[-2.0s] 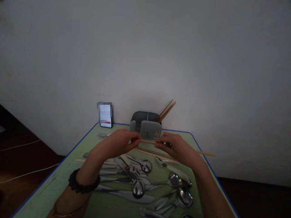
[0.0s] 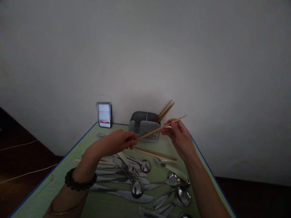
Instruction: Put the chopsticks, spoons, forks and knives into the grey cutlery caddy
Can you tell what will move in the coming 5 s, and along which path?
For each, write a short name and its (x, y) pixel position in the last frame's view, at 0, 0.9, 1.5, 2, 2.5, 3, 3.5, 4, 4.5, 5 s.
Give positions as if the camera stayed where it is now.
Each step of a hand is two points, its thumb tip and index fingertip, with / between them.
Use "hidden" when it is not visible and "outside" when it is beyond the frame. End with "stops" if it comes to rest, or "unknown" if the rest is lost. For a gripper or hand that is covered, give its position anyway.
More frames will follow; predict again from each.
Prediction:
wooden chopstick: (161, 128) (162, 127) (182, 118) (169, 108) (160, 116) (161, 117) stops
left hand: (137, 142)/(136, 146) (136, 142)/(133, 145) (134, 133)/(134, 135) (138, 132)/(142, 123) (138, 134)/(142, 121) (138, 135)/(142, 121) (138, 136)/(143, 121) (139, 144)/(142, 139) (127, 148)/(130, 148) (135, 140)/(135, 142)
right hand: (171, 120)/(169, 122) (176, 120)/(176, 119) (198, 115)/(198, 116) (173, 103)/(174, 104) (161, 110)/(161, 114) (164, 113)/(163, 116) (164, 117)/(164, 120) (158, 155)/(156, 152) (158, 157)/(156, 153) (154, 150)/(155, 154)

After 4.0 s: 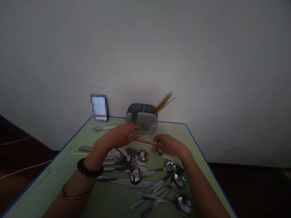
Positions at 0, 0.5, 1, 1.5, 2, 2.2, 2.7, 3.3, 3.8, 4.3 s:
wooden chopstick: (148, 142) (148, 143) (153, 139) (164, 136) (166, 137) (167, 138) (170, 135) (176, 133) (175, 134) (173, 135)
left hand: (137, 135)/(140, 130) (125, 140)/(128, 140) (133, 132)/(133, 133) (135, 130)/(137, 130) (136, 131)/(138, 132) (134, 131)/(137, 131) (134, 128)/(135, 129) (135, 128)/(134, 130) (134, 128)/(135, 129) (136, 129)/(133, 132)
right hand: (155, 145)/(154, 143) (156, 147)/(153, 144) (151, 141)/(153, 144) (157, 134)/(157, 139) (157, 135)/(157, 140) (156, 135)/(156, 140) (157, 133)/(157, 137) (164, 131)/(163, 135) (163, 131)/(163, 135) (162, 132)/(161, 137)

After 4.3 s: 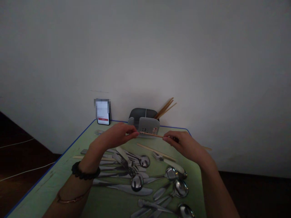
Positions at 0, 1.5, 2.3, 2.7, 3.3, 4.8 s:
wooden chopstick: (175, 140) (176, 143) (173, 130) (166, 125) (171, 123) (166, 118)
right hand: (164, 137)/(163, 142) (158, 139)/(157, 144) (170, 124)/(167, 126) (173, 121)/(170, 122) (181, 117)/(175, 120) (165, 122)/(164, 126)

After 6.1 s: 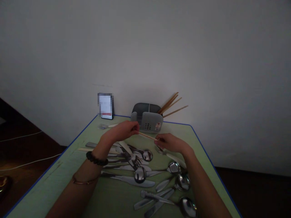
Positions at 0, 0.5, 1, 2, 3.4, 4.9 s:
wrapped pair of pale chopsticks: (157, 140) (155, 147) (156, 146) (167, 138) (168, 132) (162, 136)
wrapped pair of pale chopsticks: (100, 151) (111, 153) (109, 152) (131, 148) (129, 139) (129, 139)
left hand: (138, 132)/(137, 132) (115, 149)/(119, 143) (122, 144)/(122, 138) (133, 147)/(138, 141) (147, 128)/(146, 126) (144, 125)/(144, 125)
right hand: (156, 142)/(156, 146) (152, 151)/(153, 148) (151, 151)/(155, 148) (163, 141)/(166, 142) (165, 133)/(165, 138) (167, 143)/(172, 151)

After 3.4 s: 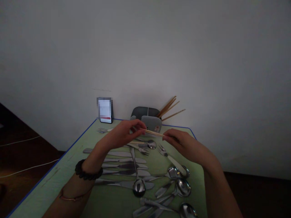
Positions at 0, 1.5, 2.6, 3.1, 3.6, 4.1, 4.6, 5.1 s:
wrapped pair of pale chopsticks: (165, 136) (160, 140) (157, 134) (157, 138) (160, 135) (163, 129) (170, 123) (155, 107)
left hand: (145, 132)/(145, 130) (143, 129)/(142, 129) (136, 122)/(136, 123) (138, 123)/(137, 123) (137, 120)/(136, 122) (142, 136)/(145, 136) (140, 140)/(138, 144) (127, 145)/(132, 141)
right hand: (164, 137)/(163, 142) (165, 147)/(170, 156) (170, 144)/(173, 152) (164, 143)/(164, 148) (163, 139)/(163, 143) (156, 136)/(157, 134) (171, 120)/(169, 125) (155, 101)/(156, 106)

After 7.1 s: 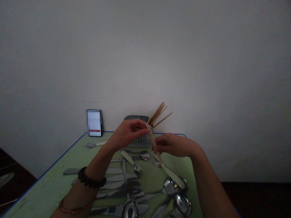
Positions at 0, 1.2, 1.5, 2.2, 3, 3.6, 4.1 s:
wrapped pair of pale chopsticks: (154, 142) (149, 146) (147, 148) (148, 150) (157, 134) (162, 122) (177, 109)
left hand: (149, 130)/(150, 129) (148, 125)/(149, 126) (150, 129)/(149, 126) (151, 136)/(150, 135) (146, 128)/(146, 129) (148, 143)/(149, 150) (140, 129)/(139, 131)
right hand: (155, 149)/(155, 154) (152, 147)/(151, 150) (152, 146)/(149, 150) (152, 151)/(151, 155) (155, 131)/(156, 134) (169, 110)/(167, 114) (186, 103)/(183, 103)

